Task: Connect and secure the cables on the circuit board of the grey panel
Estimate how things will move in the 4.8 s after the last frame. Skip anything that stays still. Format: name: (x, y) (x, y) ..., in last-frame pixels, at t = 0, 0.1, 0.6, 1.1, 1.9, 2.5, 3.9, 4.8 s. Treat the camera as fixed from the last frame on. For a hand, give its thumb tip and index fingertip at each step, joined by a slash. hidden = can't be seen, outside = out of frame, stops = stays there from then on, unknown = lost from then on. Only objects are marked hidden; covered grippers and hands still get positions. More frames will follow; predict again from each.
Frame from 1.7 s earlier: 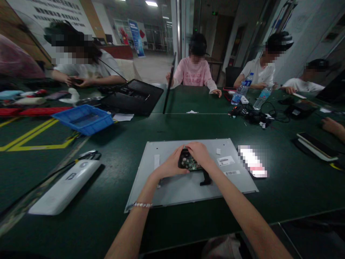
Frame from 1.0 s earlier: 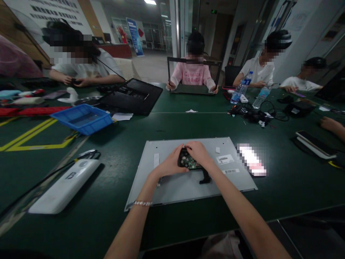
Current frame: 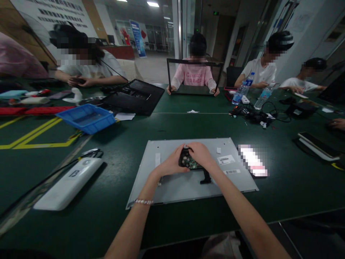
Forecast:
small white tape piece: (219, 150) (219, 150) (218, 149) (218, 153) (208, 158) (212, 159) (211, 162) (211, 162)
left hand: (188, 170)/(186, 143) (188, 170)/(186, 143) (188, 170)/(186, 144) (194, 161)/(190, 141) (207, 167)/(211, 163) (205, 162)/(209, 154) (176, 151)/(177, 145) (158, 152)/(159, 151)
right hand: (191, 149)/(185, 147) (193, 148)/(187, 145) (219, 150)/(215, 146) (221, 153)/(218, 152) (211, 161)/(209, 160) (216, 159)/(213, 158) (218, 159)/(215, 158) (211, 170)/(206, 169)

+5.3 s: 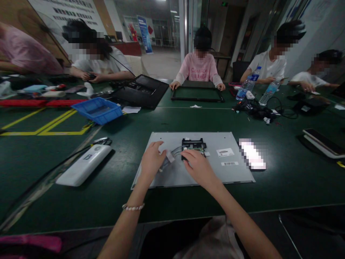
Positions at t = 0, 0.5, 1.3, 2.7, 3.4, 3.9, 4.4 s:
small white tape piece: (187, 139) (187, 139) (187, 139) (187, 139) (187, 139) (187, 139) (208, 140)
white tape strip: (169, 156) (168, 153) (169, 154) (162, 148) stops
left hand: (165, 150)/(165, 143) (170, 162)/(172, 160) (175, 163)/(175, 156) (186, 137)/(187, 140) (203, 137)/(205, 132) (189, 145)/(186, 132) (188, 148)/(187, 135)
right hand: (186, 161)/(178, 154) (173, 181)/(171, 167) (217, 153)/(212, 147) (216, 148)/(213, 148) (217, 147)/(213, 145) (214, 147)/(211, 143) (212, 144)/(209, 140)

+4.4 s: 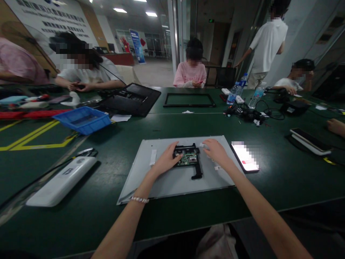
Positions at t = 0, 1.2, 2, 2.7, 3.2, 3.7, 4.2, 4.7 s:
right hand: (206, 149)/(202, 145) (183, 148)/(181, 149) (184, 147)/(181, 147) (184, 146)/(181, 146) (184, 146)/(181, 146) (184, 147)/(181, 147) (184, 145)/(181, 145) (207, 144)/(205, 144)

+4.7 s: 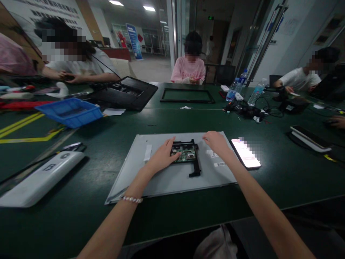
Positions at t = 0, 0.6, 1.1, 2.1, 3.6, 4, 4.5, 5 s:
right hand: (206, 139)/(203, 140) (213, 153)/(211, 151) (211, 150)/(208, 150) (193, 138)/(192, 139) (180, 142)/(179, 143) (180, 142)/(178, 143) (180, 143)/(178, 144) (183, 139)/(180, 139)

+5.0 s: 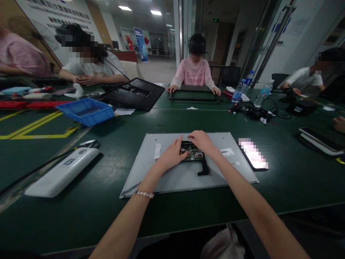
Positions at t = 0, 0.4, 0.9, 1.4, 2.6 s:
right hand: (192, 137)/(188, 138) (215, 142)/(209, 140) (222, 150)/(219, 145) (221, 145)/(220, 140) (201, 141)/(196, 142)

